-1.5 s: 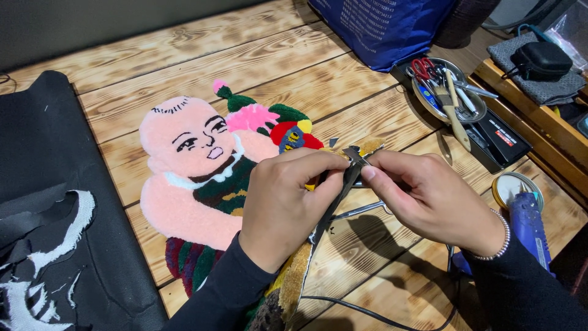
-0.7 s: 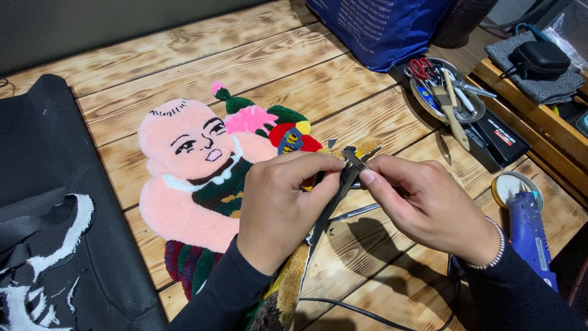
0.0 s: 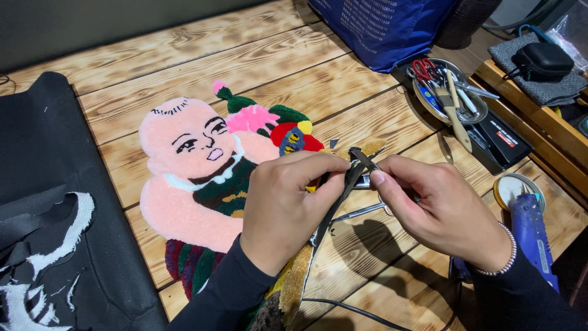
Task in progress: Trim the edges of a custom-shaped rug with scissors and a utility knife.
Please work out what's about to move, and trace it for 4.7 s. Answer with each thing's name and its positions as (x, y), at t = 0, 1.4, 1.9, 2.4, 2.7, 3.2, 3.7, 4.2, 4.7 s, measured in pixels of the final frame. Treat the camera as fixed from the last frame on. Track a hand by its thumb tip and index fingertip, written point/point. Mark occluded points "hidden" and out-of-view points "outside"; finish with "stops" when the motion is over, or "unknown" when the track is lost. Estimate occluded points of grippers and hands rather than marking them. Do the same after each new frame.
utility knife: (373, 167) (365, 167) (368, 169) (367, 169) (365, 167) (365, 167) (369, 168) (366, 168) (358, 165)
right hand: (375, 181)/(377, 188) (367, 179)/(369, 184) (368, 181)/(369, 187) (368, 180)/(369, 188) (367, 178)/(370, 190) (368, 177)/(371, 191) (370, 179)/(371, 192) (366, 177)/(366, 187) (361, 176)/(362, 184)

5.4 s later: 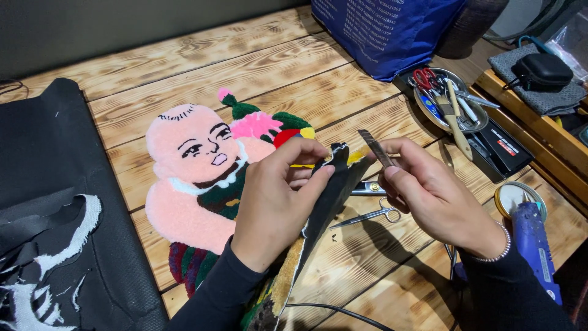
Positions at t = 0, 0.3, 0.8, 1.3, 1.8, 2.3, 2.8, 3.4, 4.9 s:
tufted rug of a child with a rooster: (234, 203) (233, 203) (236, 203) (242, 203) (242, 204) (244, 204) (243, 203) (241, 201) (251, 234)
utility knife: (384, 160) (380, 156) (383, 153) (377, 176) (385, 185) (383, 185) (371, 184) (367, 187) (383, 202)
left hand: (333, 168)/(325, 155) (327, 168)/(326, 144) (335, 173)/(328, 158) (344, 176)/(340, 158) (346, 177)/(340, 161) (347, 172)/(341, 161) (338, 169)/(329, 164) (336, 170)/(327, 169) (362, 216)/(357, 203)
right hand: (385, 169)/(368, 159) (385, 171)/(363, 154) (393, 177)/(373, 185) (390, 196)/(372, 182) (394, 207)/(383, 191) (390, 204)/(378, 184) (382, 203)/(367, 177) (379, 203)/(358, 184) (392, 219)/(381, 214)

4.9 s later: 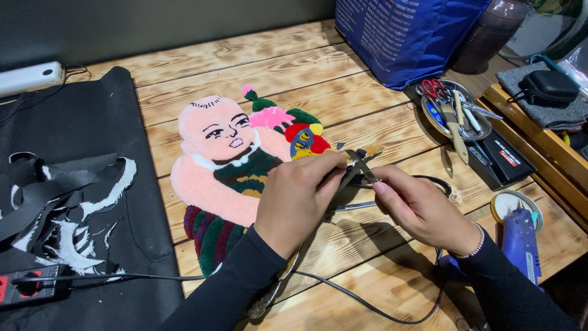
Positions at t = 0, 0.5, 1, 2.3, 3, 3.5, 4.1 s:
left hand: (344, 174)/(341, 164) (349, 178)/(347, 168) (348, 176)/(344, 168) (356, 185)/(359, 169) (350, 175)/(346, 167) (340, 167)/(337, 163) (346, 174)/(338, 167)
right hand: (377, 189)/(369, 187) (382, 194)/(375, 174) (386, 193)/(376, 174) (384, 191)/(378, 176) (370, 188)/(366, 174) (361, 191)/(354, 178) (364, 187)/(360, 174)

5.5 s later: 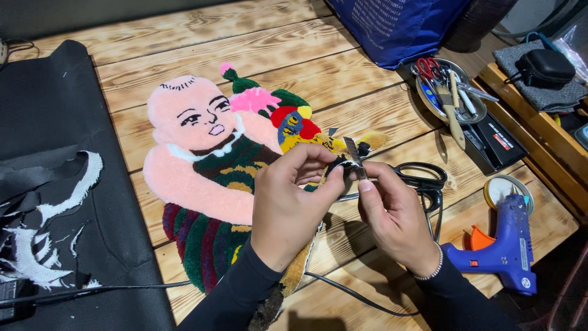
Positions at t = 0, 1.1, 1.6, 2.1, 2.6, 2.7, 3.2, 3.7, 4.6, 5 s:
tufted rug of a child with a rooster: (239, 182) (228, 181) (214, 184) (222, 197) (205, 181) (201, 176) (200, 151) (199, 148) (199, 143) (194, 142)
utility knife: (360, 169) (362, 132) (342, 129) (294, 111) (291, 90) (292, 88) (299, 111) (296, 111) (293, 132) (288, 132)
left hand: (340, 170)/(331, 160) (326, 161)/(316, 139) (312, 160)/(306, 152) (321, 198)/(308, 188) (265, 111)/(255, 96) (263, 109)/(256, 97) (269, 105)/(265, 97) (272, 104)/(268, 97) (269, 111)/(263, 104) (263, 111)/(257, 103)
right hand: (360, 185)/(351, 177) (342, 143)/(336, 135) (318, 142)/(318, 143) (272, 129)/(282, 134) (274, 105)/(280, 113) (276, 101)/(271, 98) (304, 126)/(306, 110) (303, 125)/(305, 116) (296, 146)/(304, 136) (289, 144)/(299, 134)

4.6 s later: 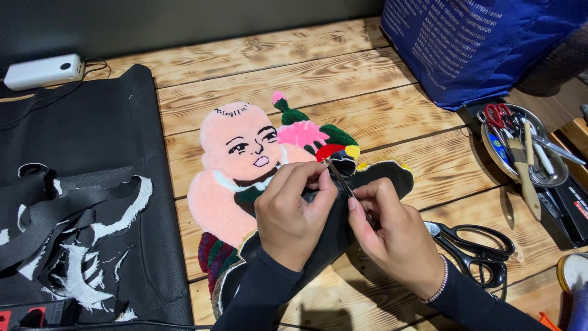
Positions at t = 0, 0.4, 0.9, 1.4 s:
utility knife: (348, 192) (343, 191) (338, 182) (339, 182)
right hand: (350, 208)/(360, 197) (342, 205)/(354, 195) (341, 199)/(352, 193) (342, 200)/(354, 193)

